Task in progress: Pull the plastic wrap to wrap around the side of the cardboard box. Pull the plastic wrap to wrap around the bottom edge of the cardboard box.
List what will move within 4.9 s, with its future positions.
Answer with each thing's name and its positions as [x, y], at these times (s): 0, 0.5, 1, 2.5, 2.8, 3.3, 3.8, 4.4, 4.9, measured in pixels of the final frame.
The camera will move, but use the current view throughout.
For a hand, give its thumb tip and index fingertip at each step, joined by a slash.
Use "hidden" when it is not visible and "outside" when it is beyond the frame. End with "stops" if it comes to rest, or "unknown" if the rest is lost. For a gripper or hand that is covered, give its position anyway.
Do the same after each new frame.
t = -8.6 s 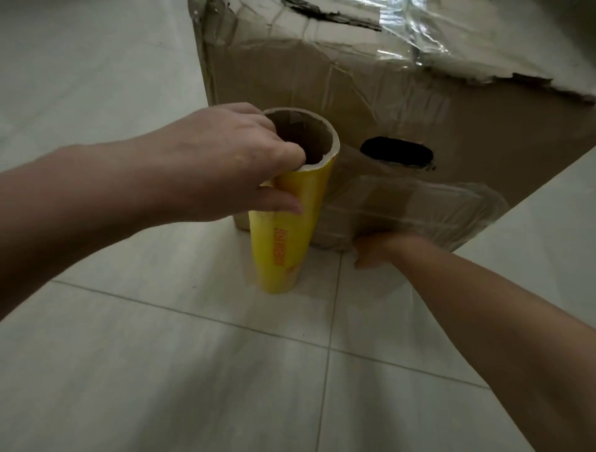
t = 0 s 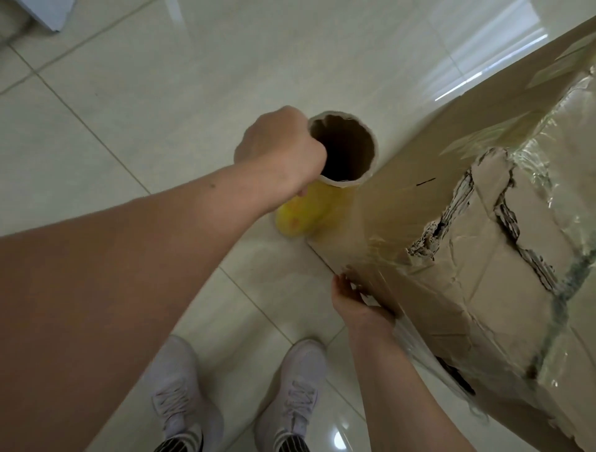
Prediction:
yellow roll of plastic wrap: [321, 182] [335, 189] [340, 190] [373, 152] [377, 160] [344, 167] [363, 130] [404, 71] [409, 96]
left hand: [301, 149]/[312, 153] [333, 142]/[328, 160] [328, 152]/[325, 157] [346, 130]/[341, 154] [356, 146]/[344, 149] [321, 138]/[318, 144] [343, 92]/[339, 98] [416, 80]/[386, 85] [415, 89]/[396, 86]

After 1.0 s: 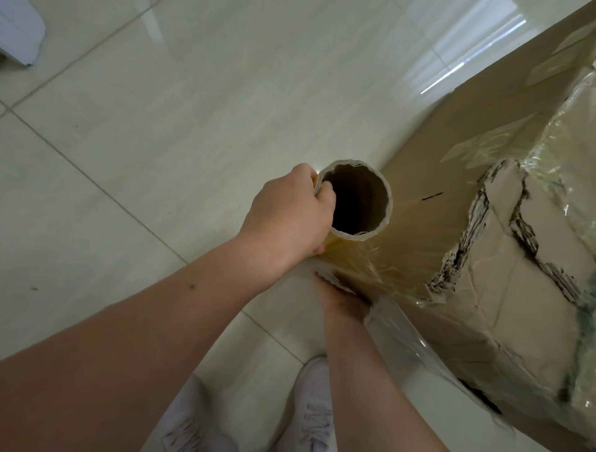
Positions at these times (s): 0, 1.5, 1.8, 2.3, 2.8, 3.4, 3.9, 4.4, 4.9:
yellow roll of plastic wrap: [343, 214] [373, 170] [378, 179] [344, 189] [360, 148] [397, 83] [404, 107] [435, 78] [436, 93]
left hand: [326, 176]/[323, 180] [343, 151]/[339, 176] [356, 168]/[342, 171] [318, 162]/[315, 167] [336, 112]/[332, 116] [411, 92]/[380, 99] [411, 101]/[389, 97] [413, 58]/[401, 76] [387, 58]/[377, 76]
right hand: [356, 280]/[346, 267] [401, 152]/[383, 159] [401, 157]/[374, 157] [371, 194]/[349, 203] [378, 159]/[359, 162] [441, 64]/[416, 59] [424, 127]/[416, 145] [493, 93]/[469, 93] [495, 80]/[466, 71]

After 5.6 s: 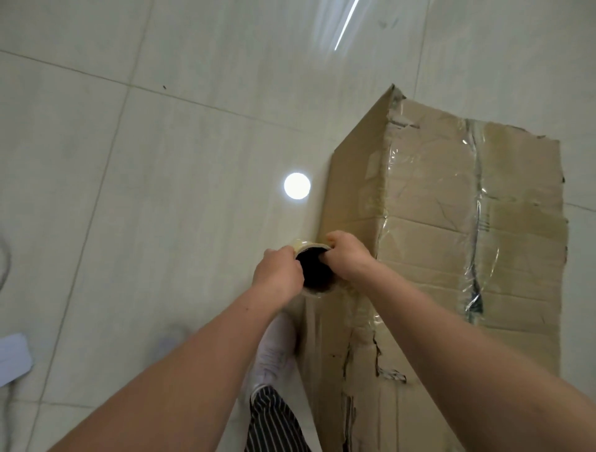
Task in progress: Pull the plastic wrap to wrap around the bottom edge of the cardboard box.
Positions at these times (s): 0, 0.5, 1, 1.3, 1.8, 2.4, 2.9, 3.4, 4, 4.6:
yellow roll of plastic wrap: [314, 266] [310, 258] [318, 220] [318, 224] [326, 211] [321, 189] [328, 186] [322, 175] [321, 149] [323, 152]
left hand: [292, 256]/[291, 258] [299, 263]/[302, 252] [314, 227]/[315, 218] [308, 232]/[311, 226] [316, 200]/[314, 187] [307, 188]/[314, 184] [316, 168]/[319, 160] [307, 150]/[309, 141] [310, 129]/[325, 111] [314, 129]/[333, 104]
right hand: [327, 253]/[327, 239] [335, 263]/[325, 257] [337, 210]/[321, 193] [337, 214]/[339, 201] [350, 204]/[335, 196] [330, 172]/[341, 173] [347, 174]/[336, 170] [332, 157]/[338, 159] [341, 147]/[332, 149] [332, 153]/[327, 158]

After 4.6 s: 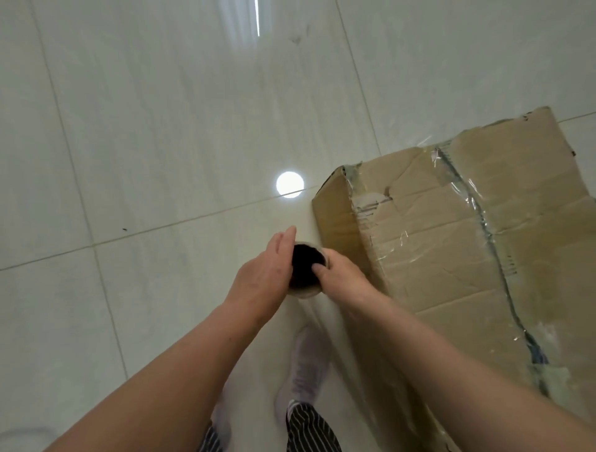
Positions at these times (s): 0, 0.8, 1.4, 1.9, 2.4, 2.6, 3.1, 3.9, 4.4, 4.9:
yellow roll of plastic wrap: [304, 269] [283, 243] [285, 260] [293, 220] [284, 197] [285, 205] [276, 189] [283, 176] [298, 152] [325, 133]
left hand: [284, 259]/[290, 218] [269, 222]/[276, 219] [278, 238]/[307, 219] [283, 202]/[294, 197] [269, 177]/[277, 174] [273, 181]/[287, 176] [275, 161]/[293, 160] [287, 147]/[303, 151] [293, 122]/[299, 128] [321, 99]/[325, 113]
right hand: [314, 263]/[310, 260] [299, 225]/[289, 214] [301, 259]/[302, 251] [319, 230]/[314, 214] [308, 197]/[312, 182] [296, 212]/[310, 215] [300, 192]/[298, 184] [303, 182]/[301, 178] [305, 153]/[314, 158] [330, 139]/[355, 137]

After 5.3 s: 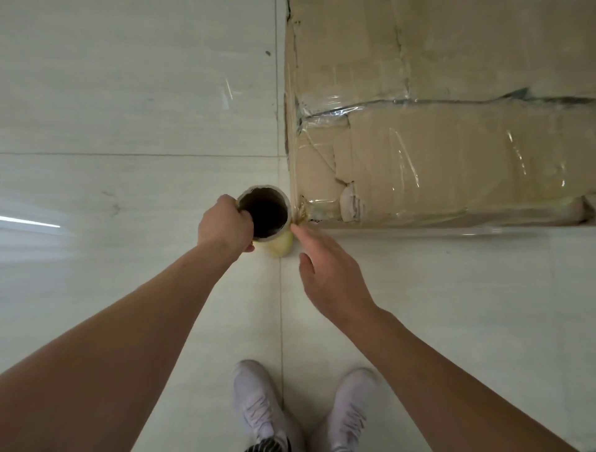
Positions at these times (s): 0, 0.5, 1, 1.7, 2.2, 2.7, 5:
yellow roll of plastic wrap: [268, 220] [263, 226] [262, 220] [258, 210] [254, 181] [258, 179] [266, 200]
left hand: [236, 211]/[239, 206] [255, 268]/[249, 254] [255, 232]/[260, 227] [243, 235]/[244, 223] [244, 198]/[246, 188] [254, 200]/[258, 174] [342, 260]/[373, 256]
right hand: [304, 249]/[292, 217] [311, 258]/[294, 222] [318, 261]/[306, 225] [321, 268]/[322, 237] [386, 268]/[401, 250] [369, 254]/[391, 235] [518, 232]/[502, 220]

